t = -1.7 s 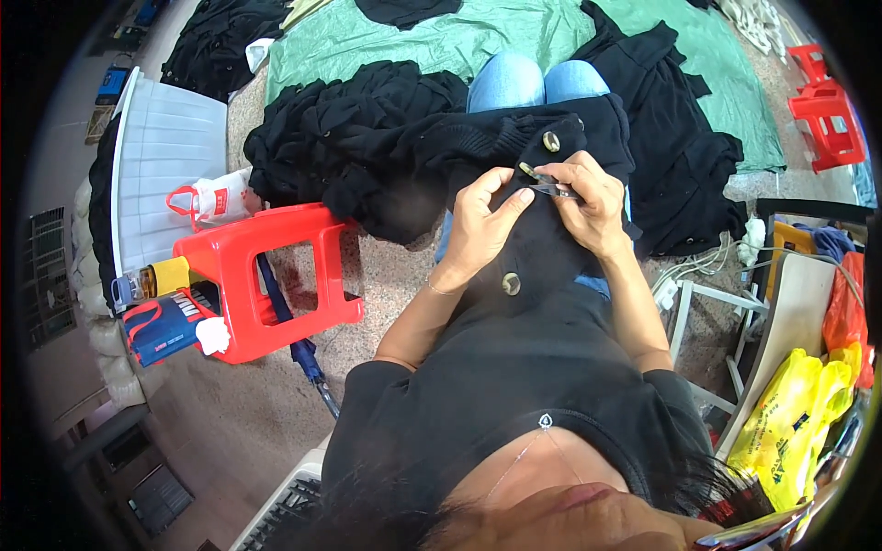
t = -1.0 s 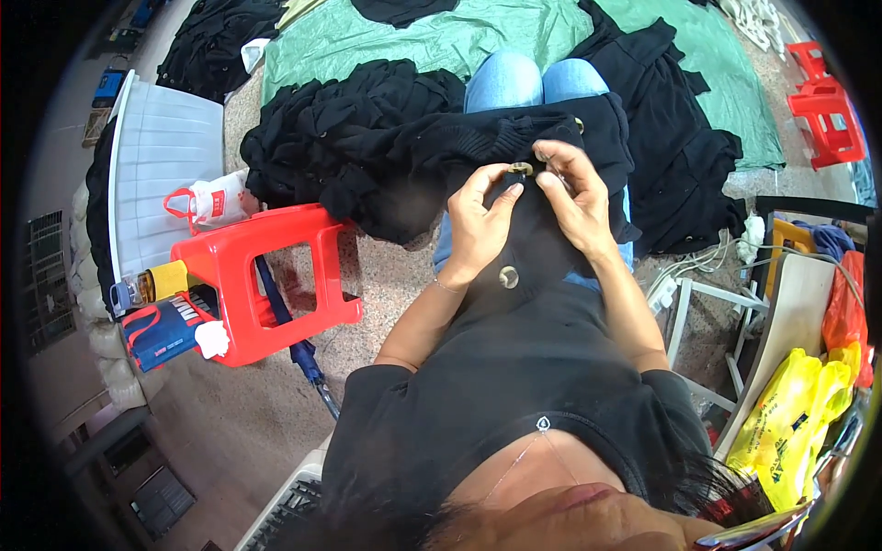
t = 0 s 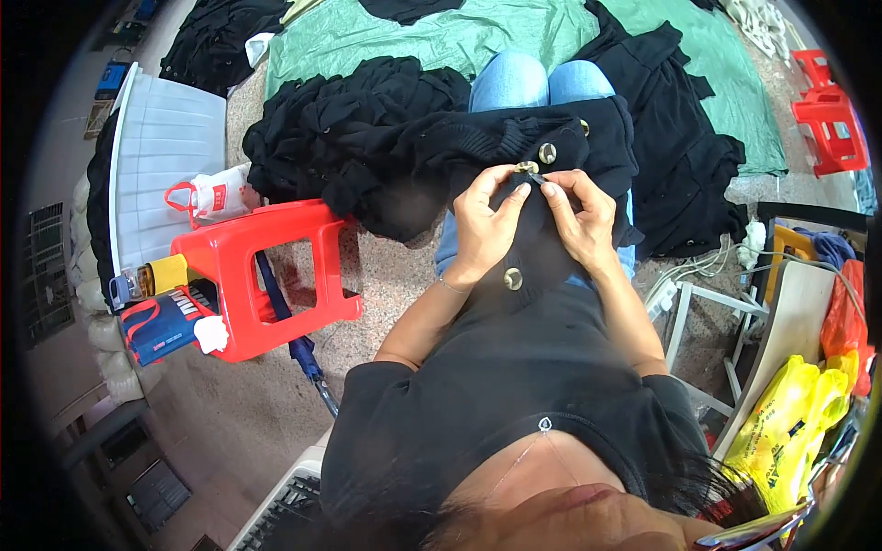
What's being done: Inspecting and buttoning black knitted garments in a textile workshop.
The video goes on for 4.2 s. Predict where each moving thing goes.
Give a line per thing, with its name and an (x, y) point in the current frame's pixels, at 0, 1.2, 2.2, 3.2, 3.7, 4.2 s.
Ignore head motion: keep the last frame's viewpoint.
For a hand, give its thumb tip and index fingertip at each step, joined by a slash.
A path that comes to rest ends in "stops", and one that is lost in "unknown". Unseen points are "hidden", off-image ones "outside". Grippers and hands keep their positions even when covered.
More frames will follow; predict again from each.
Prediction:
small metal thread snips: (547, 183) (573, 181) (555, 194) (556, 165) (546, 189) (546, 190)
right hand: (545, 187)/(549, 181) (548, 181)/(551, 165) (552, 196)/(541, 172) (554, 171)/(553, 160) (543, 196)/(551, 184) (543, 196)/(552, 184)

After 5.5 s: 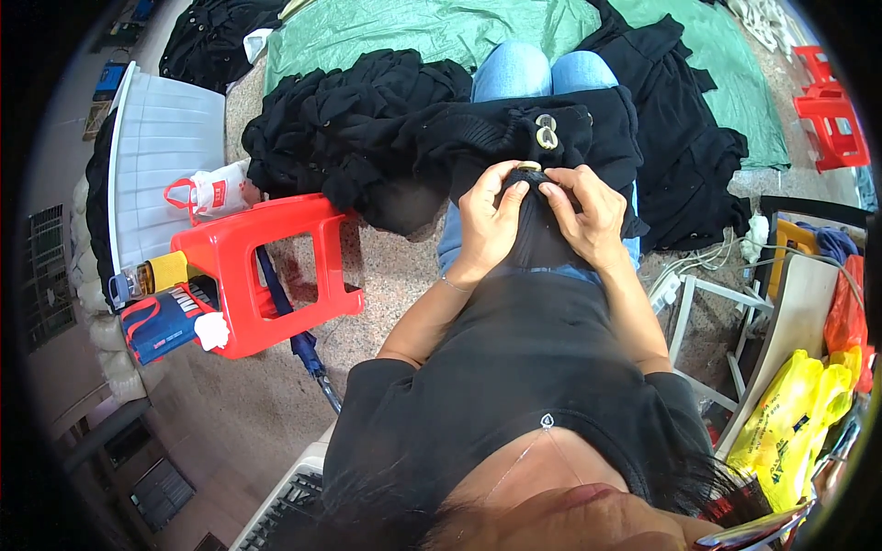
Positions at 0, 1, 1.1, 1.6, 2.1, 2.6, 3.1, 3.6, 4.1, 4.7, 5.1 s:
small metal thread snips: (549, 182) (579, 128) (577, 128) (568, 181) (552, 186) (559, 176) (557, 185) (569, 174) (567, 174) (545, 181) (548, 179)
left hand: (523, 181)/(524, 167) (535, 197)/(531, 177) (535, 196)/(531, 175) (530, 186)/(532, 173) (534, 184)/(527, 169) (539, 187)/(532, 171) (538, 192)/(537, 183) (533, 188)/(532, 162) (520, 181)/(517, 164) stops
right hand: (545, 188)/(554, 176) (566, 123)/(569, 120) (565, 123)/(568, 119) (555, 184)/(549, 155) (549, 193)/(559, 173) (559, 184)/(567, 172) (556, 184)/(545, 159) (543, 168)/(541, 162) (567, 168)/(560, 154) (544, 184)/(554, 178) (547, 185)/(551, 178)

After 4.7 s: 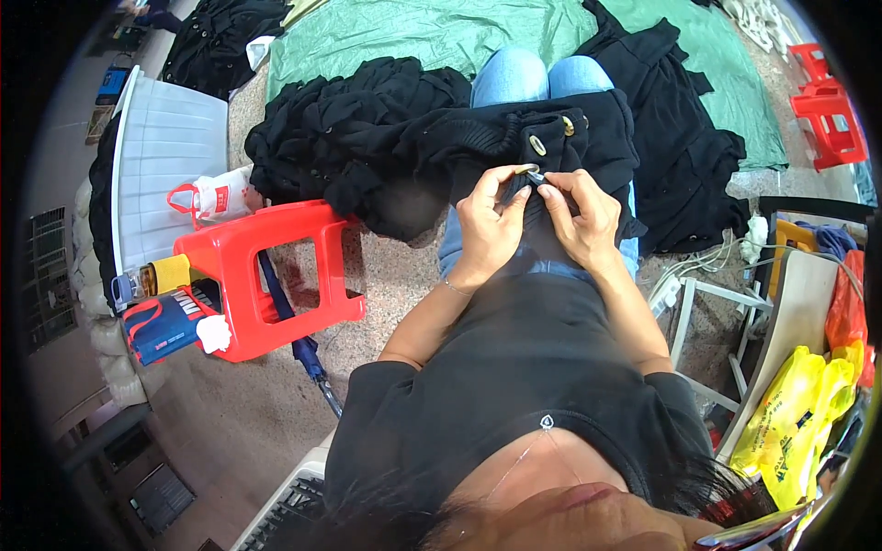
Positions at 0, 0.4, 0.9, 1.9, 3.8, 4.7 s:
small metal thread snips: (543, 183) (546, 182) (574, 185) (569, 176) (559, 193) (559, 195)

